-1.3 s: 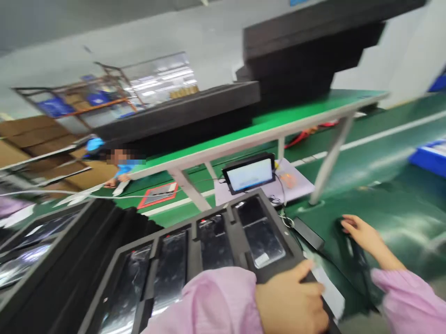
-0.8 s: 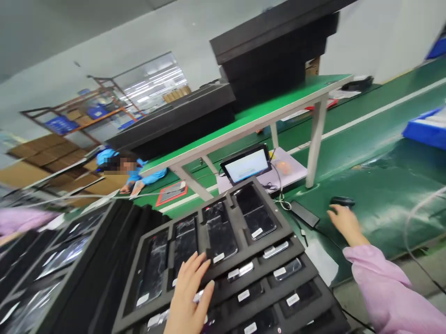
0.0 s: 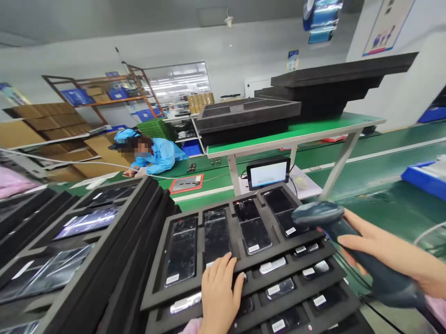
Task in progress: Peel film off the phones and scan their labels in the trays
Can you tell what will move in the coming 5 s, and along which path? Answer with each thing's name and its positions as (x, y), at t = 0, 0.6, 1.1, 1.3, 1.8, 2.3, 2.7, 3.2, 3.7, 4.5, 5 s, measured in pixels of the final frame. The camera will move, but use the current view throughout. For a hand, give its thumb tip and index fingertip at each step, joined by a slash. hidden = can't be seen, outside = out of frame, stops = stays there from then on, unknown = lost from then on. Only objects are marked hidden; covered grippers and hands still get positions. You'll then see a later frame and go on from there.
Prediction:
dark handheld barcode scanner: (352, 243) hidden hidden hidden (311, 271) (301, 291) (256, 301) (251, 313) (204, 329) outside outside

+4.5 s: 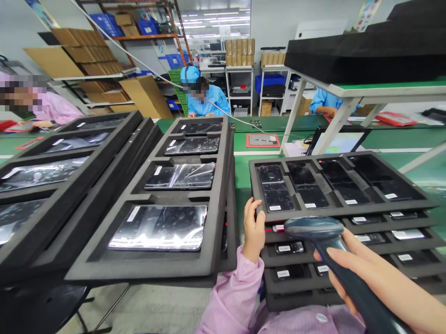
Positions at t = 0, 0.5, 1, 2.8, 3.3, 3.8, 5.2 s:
dark handheld barcode scanner: (338, 262) (392, 262) (441, 276) outside outside outside outside
left hand: (258, 213)/(260, 203) (257, 212)/(259, 203) (257, 211)/(256, 203) (265, 203)/(250, 201) (259, 203)/(247, 202) (263, 204)/(254, 203) (263, 206)/(260, 202)
right hand: (320, 241)/(316, 243) (362, 239)/(357, 232) (409, 243)/(389, 224) outside unknown

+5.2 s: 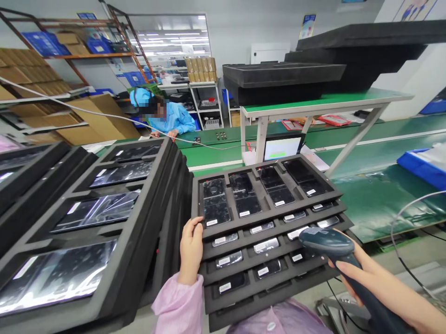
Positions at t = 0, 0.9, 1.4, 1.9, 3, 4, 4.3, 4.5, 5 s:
dark handheld barcode scanner: (345, 264) (286, 281) (251, 291) (254, 301) (263, 324) (313, 295) (325, 288) (340, 300) (378, 295)

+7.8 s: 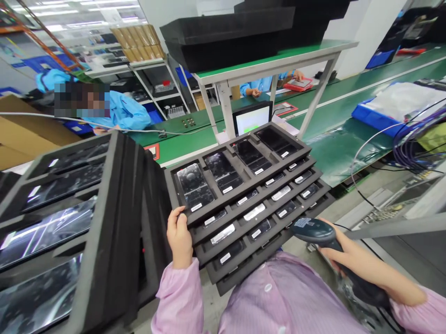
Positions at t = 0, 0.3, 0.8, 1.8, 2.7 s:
dark handheld barcode scanner: (333, 250) (319, 265) (305, 277) (267, 296) (266, 304)
right hand: (316, 246)/(317, 220) (306, 265)/(305, 230) (289, 277)/(290, 241) (253, 301)/(257, 260) (248, 309)/(258, 267)

